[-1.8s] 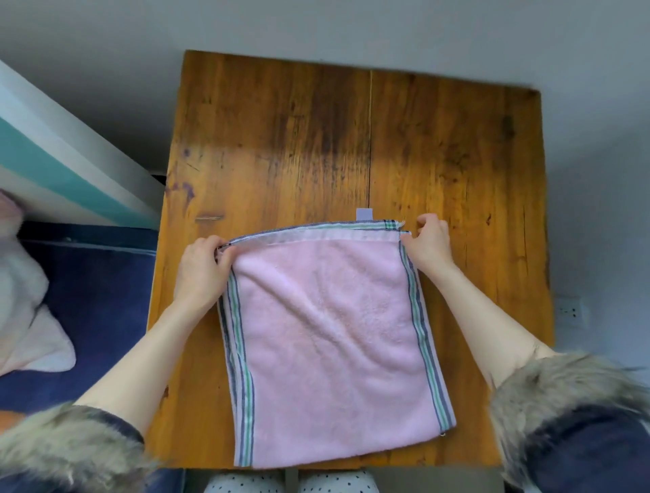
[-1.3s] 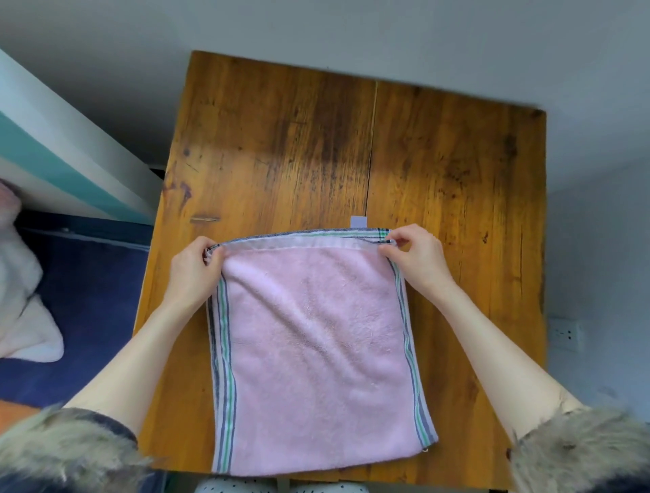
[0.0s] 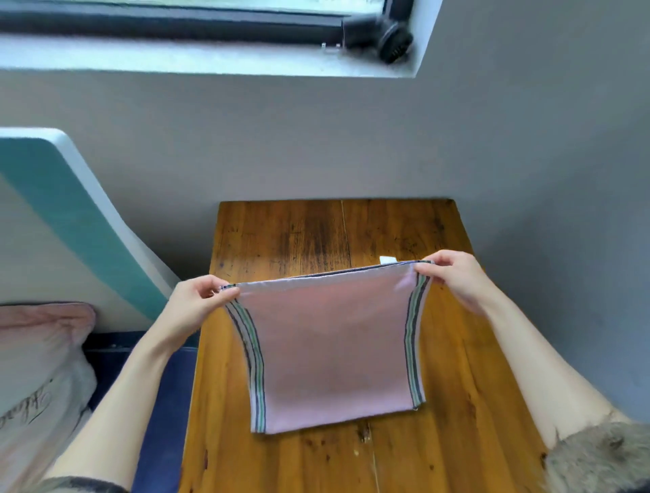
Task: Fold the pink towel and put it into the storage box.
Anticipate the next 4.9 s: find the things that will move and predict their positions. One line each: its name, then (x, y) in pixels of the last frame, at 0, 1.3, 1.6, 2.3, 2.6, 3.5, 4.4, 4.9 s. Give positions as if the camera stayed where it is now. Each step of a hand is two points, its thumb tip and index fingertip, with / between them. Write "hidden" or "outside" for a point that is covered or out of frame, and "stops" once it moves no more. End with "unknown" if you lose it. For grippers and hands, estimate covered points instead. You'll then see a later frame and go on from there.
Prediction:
pink towel with striped edges: (333, 348) (344, 277) (339, 217) (328, 332) (330, 380) (330, 342) (324, 332) (327, 334)
left hand: (241, 288)/(236, 296) (201, 209)/(212, 196) (217, 157)/(207, 155) (247, 373)/(245, 371) (253, 431)/(247, 431) (263, 301)/(262, 303) (259, 291)/(259, 289) (316, 329)/(314, 305)
right hand: (413, 266)/(415, 267) (469, 186)/(457, 182) (473, 126)/(462, 128) (431, 343)/(430, 346) (421, 413)/(429, 415) (392, 298)/(396, 299) (391, 290)/(396, 295) (350, 314)/(353, 293)

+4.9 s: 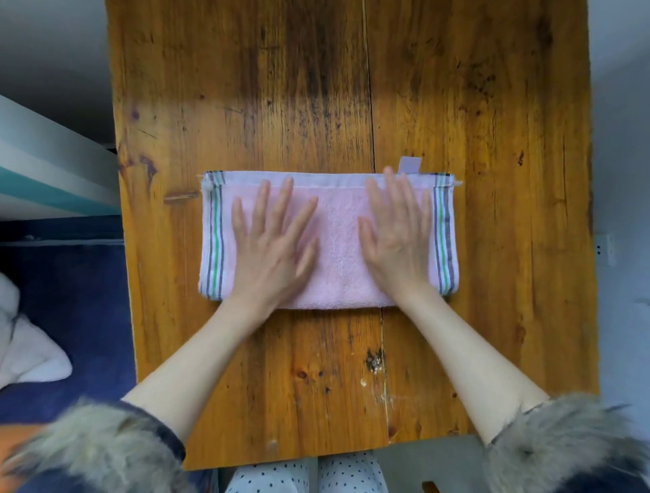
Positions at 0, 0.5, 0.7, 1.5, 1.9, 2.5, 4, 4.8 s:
pink towel with striped edges: (331, 241) (331, 241) (331, 241) (327, 243) (352, 252) (397, 239) (397, 240) (409, 240)
left hand: (311, 235)/(307, 197) (252, 227)/(247, 194) (210, 238)/(198, 224) (215, 251)/(215, 247) (275, 235)/(273, 231) (437, 229)/(435, 229) (427, 269)/(412, 234) (410, 257)/(399, 220)
right hand: (366, 213)/(376, 176) (397, 209)/(411, 173) (347, 245)/(360, 204) (291, 250)/(302, 208) (378, 226)/(375, 192) (456, 262)/(440, 246) (440, 259)/(436, 268) (435, 230)/(437, 191)

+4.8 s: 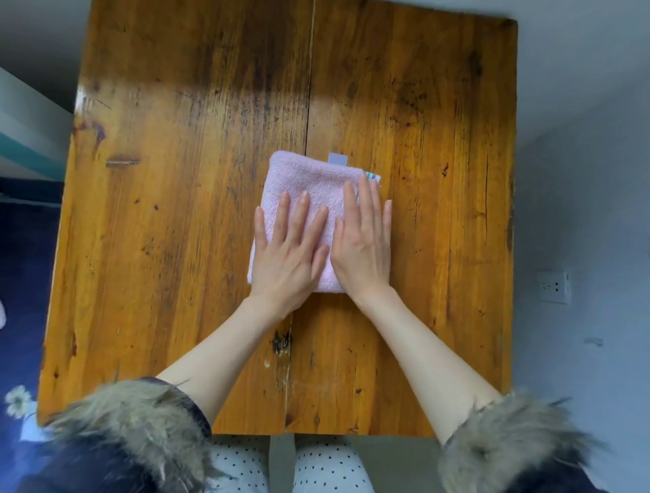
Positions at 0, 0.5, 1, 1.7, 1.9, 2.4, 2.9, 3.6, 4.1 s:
pink towel with striped edges: (316, 222) (316, 222) (311, 224) (307, 235) (302, 257) (68, 333) outside outside outside
left hand: (322, 242)/(318, 208) (316, 218)/(315, 183) (275, 206)/(261, 180) (273, 227)/(263, 213) (264, 254)/(258, 236) (30, 338)/(19, 308) outside outside outside
right hand: (343, 218)/(351, 183) (337, 216)/(351, 182) (363, 226)/(382, 212) (345, 224)/(348, 226) (345, 240)/(344, 236) (155, 264)/(158, 256) outside outside outside

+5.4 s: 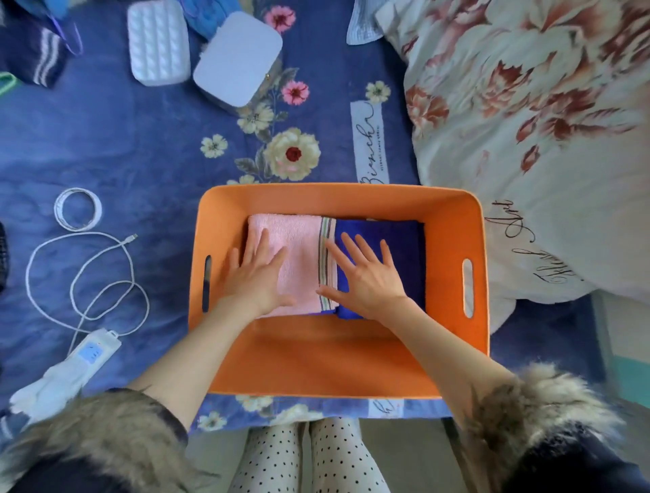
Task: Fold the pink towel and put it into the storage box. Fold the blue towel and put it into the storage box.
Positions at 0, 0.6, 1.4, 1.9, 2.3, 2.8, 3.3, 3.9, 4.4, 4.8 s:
left hand: (295, 296)/(284, 241) (393, 398)/(399, 323) unknown
right hand: (318, 284)/(330, 234) outside/(583, 444) unknown

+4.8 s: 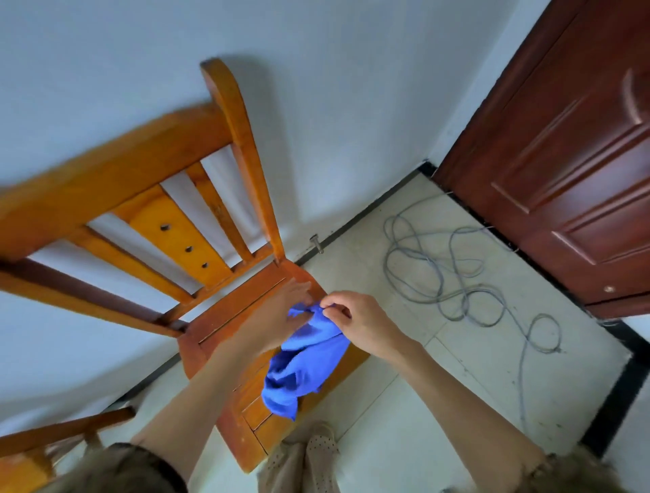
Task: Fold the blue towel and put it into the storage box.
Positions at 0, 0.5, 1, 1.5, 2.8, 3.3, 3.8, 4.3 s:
blue towel: (307, 356) (260, 318) outside hidden hidden hidden hidden hidden
left hand: (311, 310)/(315, 300) (140, 234)/(136, 260) unknown
right hand: (328, 307)/(321, 308) (290, 204)/(278, 197) unknown

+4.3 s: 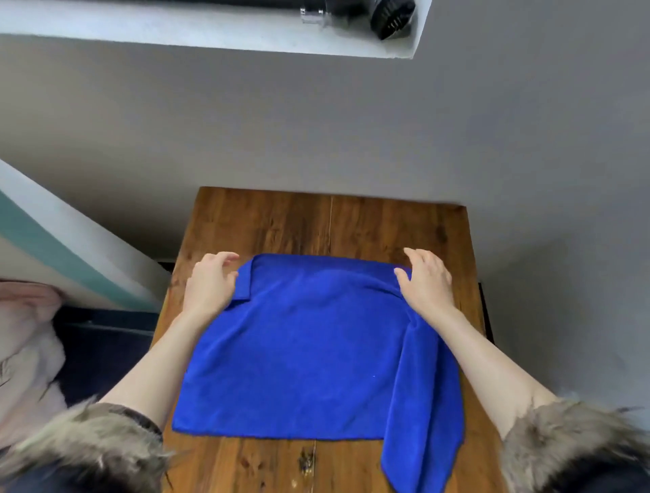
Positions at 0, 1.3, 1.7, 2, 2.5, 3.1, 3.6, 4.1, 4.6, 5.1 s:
blue towel: (325, 351) (314, 343) (281, 344) (276, 347) (276, 347) (324, 347) (346, 346) (333, 347) (304, 340) (297, 341)
left hand: (233, 273)/(236, 258) (230, 316)/(231, 292) (194, 316)/(195, 293) (263, 342)/(269, 319) (350, 359)/(347, 327) (398, 367)/(395, 338) (408, 400)/(411, 336) (404, 364)/(401, 346) (404, 367)/(399, 377) (405, 357)/(400, 366)
right hand: (399, 266)/(409, 247) (263, 322)/(279, 297) (228, 323)/(243, 300) (315, 333)/(326, 320) (403, 357)/(410, 358) (481, 332)/(484, 340) (496, 314)/(502, 312) (451, 324)/(464, 332) (436, 318)/(427, 288) (419, 293)/(415, 291)

